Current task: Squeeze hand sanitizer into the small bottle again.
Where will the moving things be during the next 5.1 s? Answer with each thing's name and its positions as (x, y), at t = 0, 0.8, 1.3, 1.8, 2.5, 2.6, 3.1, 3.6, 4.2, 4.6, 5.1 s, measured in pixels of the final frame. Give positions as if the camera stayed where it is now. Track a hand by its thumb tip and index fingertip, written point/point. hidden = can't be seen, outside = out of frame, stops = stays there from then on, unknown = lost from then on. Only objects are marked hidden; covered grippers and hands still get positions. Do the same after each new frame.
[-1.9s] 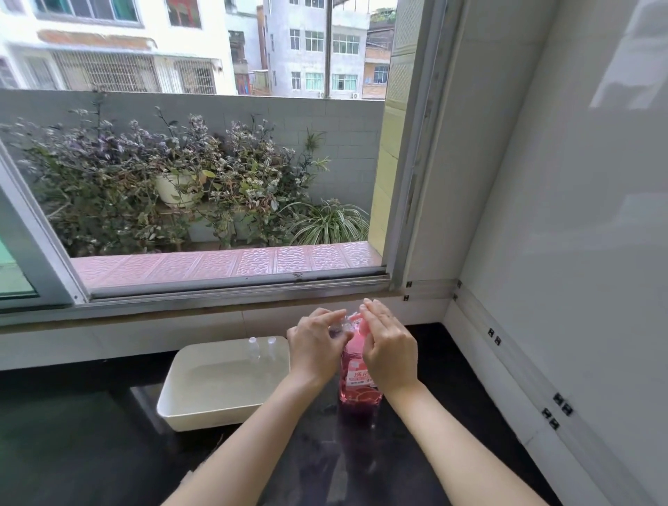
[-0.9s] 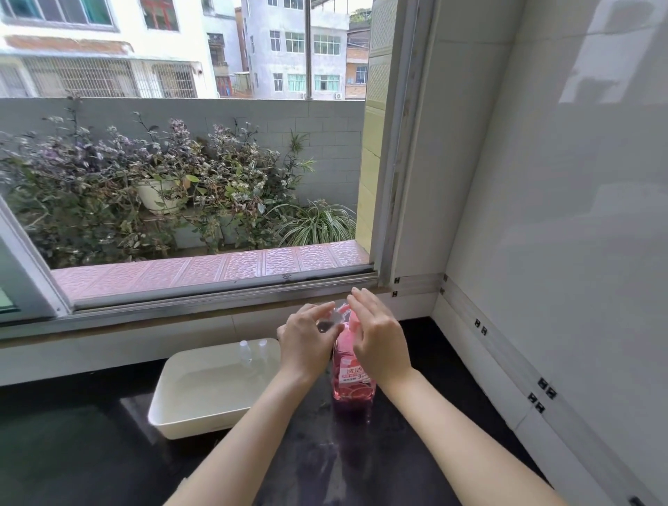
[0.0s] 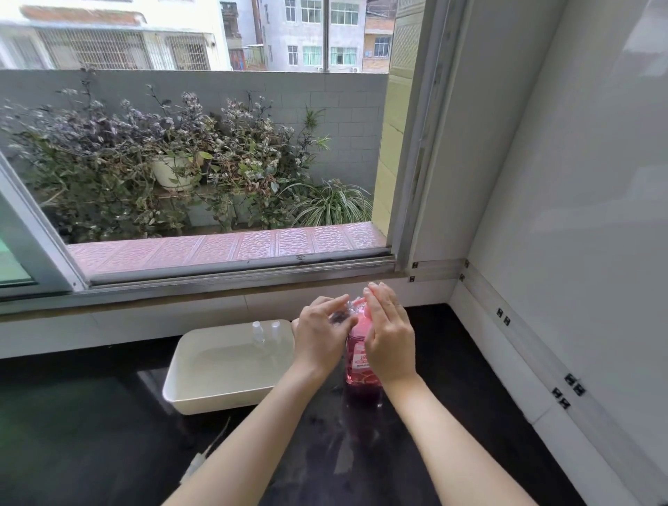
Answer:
right hand: (373, 303)/(367, 295) (376, 305)/(370, 287) (372, 311)/(366, 293) (375, 311)/(371, 291) (379, 310)/(372, 294) (373, 320)/(373, 294) (377, 307)/(371, 288) (376, 311)/(371, 287) (372, 315)/(369, 295) (374, 315)/(371, 294) (370, 316)/(369, 274)

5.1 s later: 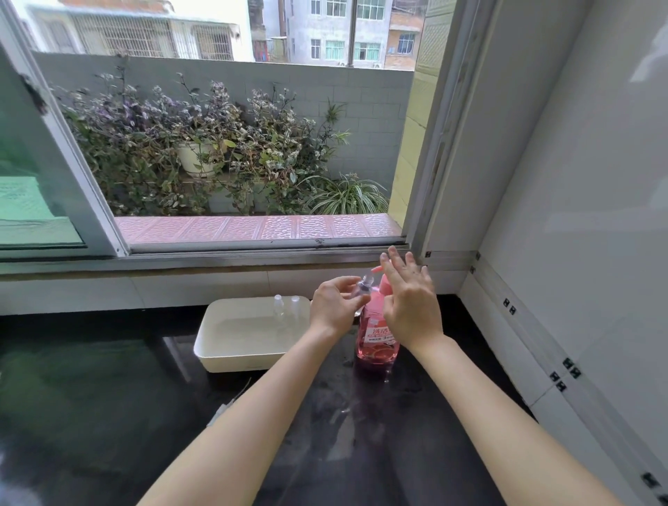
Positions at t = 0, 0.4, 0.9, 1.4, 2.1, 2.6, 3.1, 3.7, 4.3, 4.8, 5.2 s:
small clear bottle: (362, 287) (313, 299) (241, 354) (236, 389) (250, 392) (253, 389) (259, 389) (259, 389) (261, 382) (265, 380) (271, 379)
white spray cap with tube: (219, 413) (230, 406) (243, 397) (258, 388) (270, 361) (266, 367) (268, 368) (271, 369) (271, 362) (274, 359) (281, 359)
left hand: (374, 295)/(362, 280) (321, 304)/(312, 289) (251, 352)/(242, 341) (246, 398)/(239, 385) (261, 401)/(254, 387) (266, 394)/(264, 376) (272, 391)/(272, 371) (276, 392)/(277, 376) (276, 383)/(275, 372) (278, 381)/(280, 369) (283, 380)/(286, 366)
right hand: (385, 290)/(386, 253) (326, 360)/(318, 338) (234, 441)/(210, 411) (256, 383)/(256, 382) (265, 365)/(272, 361) (266, 373)/(260, 366) (254, 359)/(281, 364) (255, 376)/(281, 359) (265, 369)/(277, 365) (265, 368)/(287, 366) (270, 366)/(294, 367)

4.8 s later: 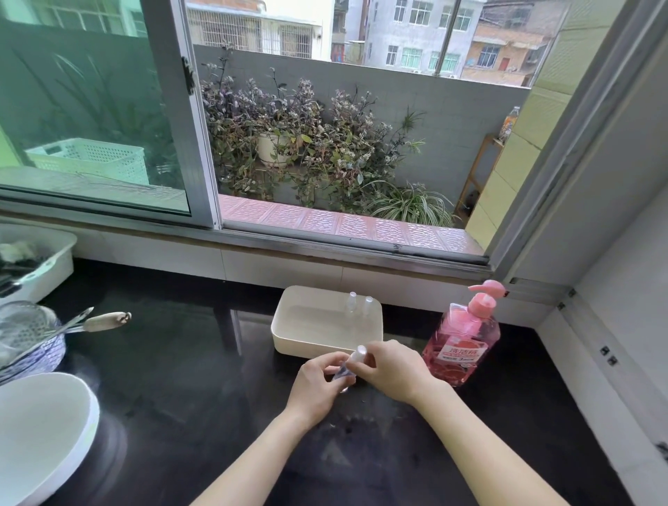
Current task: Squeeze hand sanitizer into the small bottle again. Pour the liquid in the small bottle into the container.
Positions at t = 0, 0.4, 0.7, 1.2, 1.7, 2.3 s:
small clear bottle: (343, 373) (351, 374) (346, 371) (340, 341) (332, 299) (334, 299)
white spray cap with tube: (357, 355) (365, 356) (362, 352) (351, 320) (335, 283) (335, 293)
left hand: (355, 378)/(359, 366) (362, 378)/(366, 365) (362, 371)/(361, 370) (355, 350)/(341, 320) (309, 328)/(299, 303) (310, 325)/(302, 300)
right hand: (346, 362)/(366, 364) (351, 361)/(376, 367) (348, 352)/(371, 365) (337, 324)/(354, 321) (327, 285)/(339, 288) (323, 296)/(335, 289)

